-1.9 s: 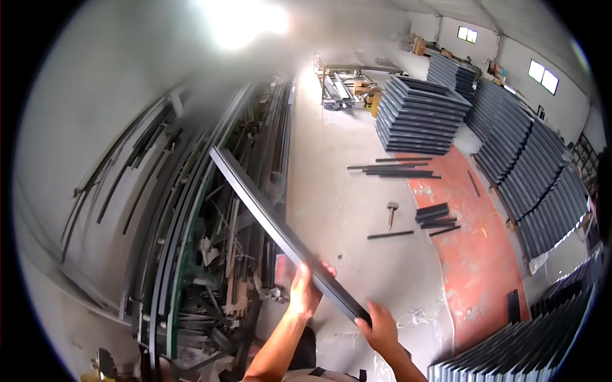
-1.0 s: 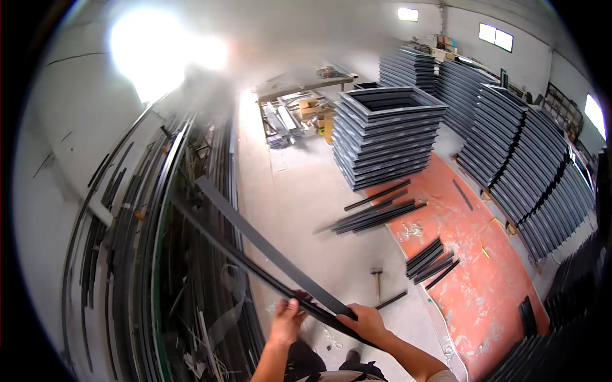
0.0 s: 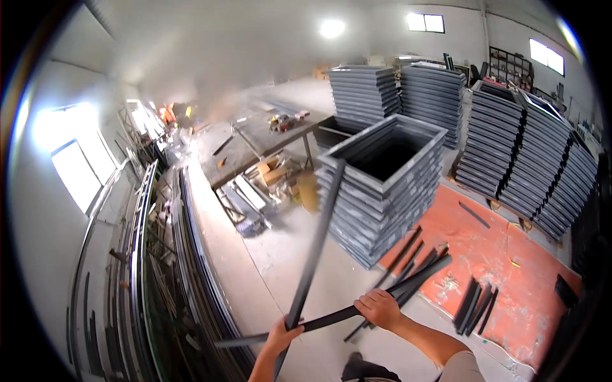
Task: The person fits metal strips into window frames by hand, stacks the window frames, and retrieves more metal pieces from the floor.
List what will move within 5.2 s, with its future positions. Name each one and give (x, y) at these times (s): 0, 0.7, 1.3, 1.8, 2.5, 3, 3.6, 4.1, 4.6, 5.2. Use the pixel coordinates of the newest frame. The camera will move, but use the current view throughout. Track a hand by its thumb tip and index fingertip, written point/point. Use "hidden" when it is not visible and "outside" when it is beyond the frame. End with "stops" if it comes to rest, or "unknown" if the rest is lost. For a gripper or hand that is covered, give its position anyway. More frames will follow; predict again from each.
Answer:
long dark metal strip: (311, 267) (268, 152) (309, 128) (343, 144) (351, 151) (345, 152) (349, 150) (348, 150) (350, 151) (364, 125)
long dark metal strip: (339, 315) (286, 151) (323, 128) (366, 140) (366, 148) (363, 149) (363, 146) (369, 145) (368, 144) hidden
left hand: (303, 328)/(297, 323) (281, 166)/(280, 168) (316, 132)/(317, 134) (340, 153)/(339, 154) (347, 155)/(346, 158) (345, 155)/(346, 157) (346, 155)/(346, 157) (346, 154)/(345, 158) (347, 155)/(346, 159) (358, 133)/(356, 136)
right hand: (363, 311)/(361, 305) (293, 215)/(305, 203) (325, 173)/(331, 174) (356, 152)/(360, 156) (353, 159)/(357, 160) (350, 158)/(354, 161) (349, 155)/(357, 158) (365, 143)/(374, 148) (358, 145)/(375, 147) (336, 154)/(348, 159)

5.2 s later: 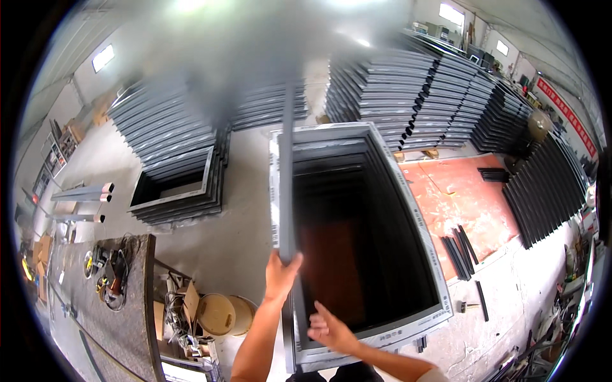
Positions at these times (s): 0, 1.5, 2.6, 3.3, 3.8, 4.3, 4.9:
long dark metal strip: (287, 220) (401, 236) (396, 229) (388, 223) (392, 223) (403, 234) (402, 220)
left hand: (304, 255)/(293, 257) (402, 244)/(400, 246) (398, 247)/(395, 248) (387, 241)/(392, 245) (393, 243)/(394, 247) (404, 240)/(403, 244) (407, 239)/(401, 245)
right hand: (309, 328)/(318, 305) (441, 276)/(441, 270) (432, 277)/(429, 280) (432, 275)/(429, 279) (433, 276)/(432, 273) (431, 277)/(428, 277) (429, 269)/(427, 266)

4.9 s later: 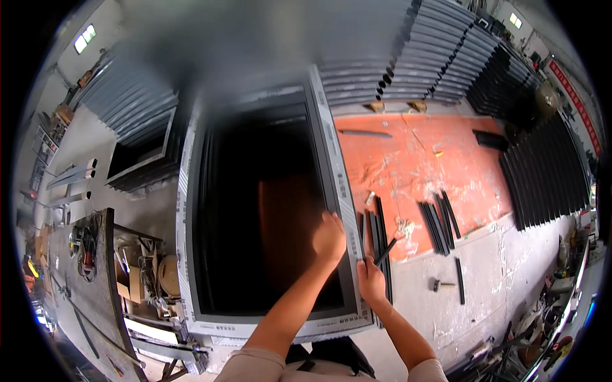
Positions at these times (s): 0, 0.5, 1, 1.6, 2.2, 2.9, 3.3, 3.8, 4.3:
long dark metal strip: (330, 191) (327, 176) (332, 220) (332, 220) hidden hidden hidden hidden hidden
grey window frame with white tape: (266, 199) (266, 199) (266, 199) (266, 199) (266, 199) (269, 193) (262, 195) (305, 172) (323, 157)
left hand: (336, 215)/(331, 220) (335, 221)/(329, 221) (338, 358)/(349, 358) unknown
right hand: (362, 257)/(364, 252) (322, 183)/(349, 157) (394, 237)/(393, 235) (417, 327)/(415, 325) (440, 288)/(437, 289) (356, 291)/(360, 289) (339, 292)/(344, 288) (413, 219)/(411, 222) (426, 192)/(433, 201)

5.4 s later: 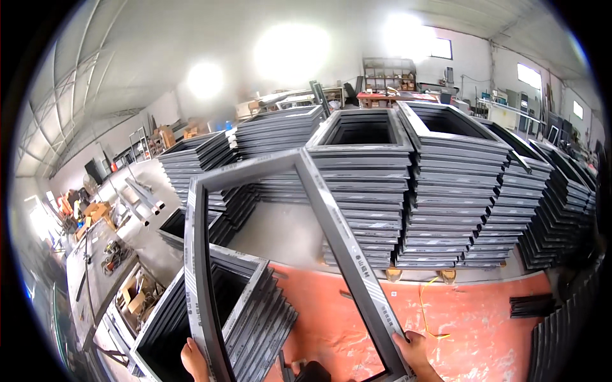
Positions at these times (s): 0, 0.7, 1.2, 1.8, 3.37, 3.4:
grey window frame with white tape: (282, 277) (348, 194) (356, 182) (358, 155) (354, 119) (354, 119)
left hand: (188, 339)/(195, 349) (256, 224)/(259, 233) (268, 198)/(267, 208) (283, 152)/(285, 162) (326, 143)/(324, 133) (326, 143)/(324, 133)
right hand: (393, 337)/(403, 344) (422, 276)/(423, 290) (426, 243)/(430, 256) (425, 161)/(433, 175) (364, 144)/(368, 131) (364, 144)/(369, 131)

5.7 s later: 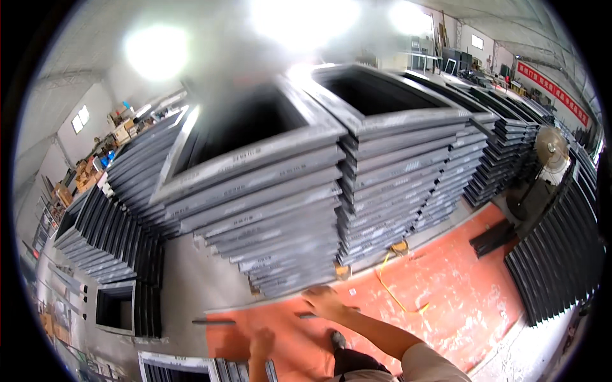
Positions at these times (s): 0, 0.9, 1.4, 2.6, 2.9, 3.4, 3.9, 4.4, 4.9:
short dark metal strip: (475, 123) (475, 123) (475, 123) (465, 107) (463, 111) (447, 120) (424, 134) (263, 196) (181, 139)
left hand: (265, 340)/(264, 334) outside (341, 338)/(341, 340) (356, 289)/(358, 292) (359, 323)/(360, 325) (394, 348)/(392, 352) (383, 363)/(380, 365) outside outside
right hand: (308, 308)/(308, 299) (371, 373)/(373, 371) (417, 358)/(420, 365) (478, 128)/(484, 125) (478, 139)/(478, 134) (475, 166)/(484, 158) (440, 211)/(446, 190) (349, 276)/(349, 261) (219, 154)/(218, 138)

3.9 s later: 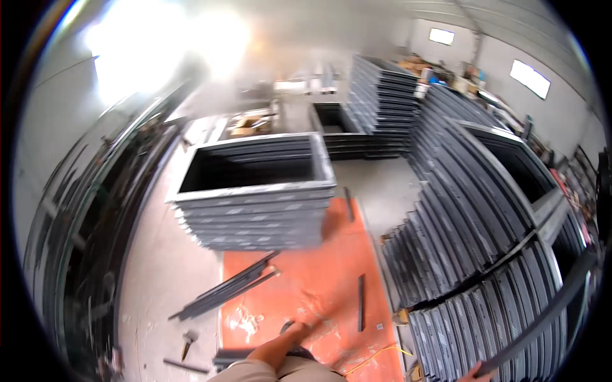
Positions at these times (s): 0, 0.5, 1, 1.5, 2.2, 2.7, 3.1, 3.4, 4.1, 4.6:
short dark metal strip: (545, 320) (477, 176) (483, 122) (473, 131) hidden hidden hidden hidden hidden hidden
bundle of dark metal strips: (228, 288) (228, 288) (228, 288) (228, 288) (228, 288) (228, 288) (228, 288) (224, 303) (212, 305) (171, 286)
left hand: (308, 333)/(306, 331) (253, 295)/(253, 295) (252, 309)/(253, 311) (278, 280)/(280, 283) (239, 298)/(238, 302) (237, 310)/(238, 314) (230, 309)/(236, 312) (225, 305)/(233, 310) (222, 315)/(226, 309) (183, 288)/(185, 283)
right hand: (475, 364)/(491, 371) (438, 251)/(448, 252) (488, 151)/(496, 146) (485, 146)/(495, 136) (265, 255)/(263, 250) (243, 273)/(243, 270) (234, 286)/(234, 281) (233, 295)/(235, 289) (231, 304)/(221, 295) (195, 285)/(182, 276)

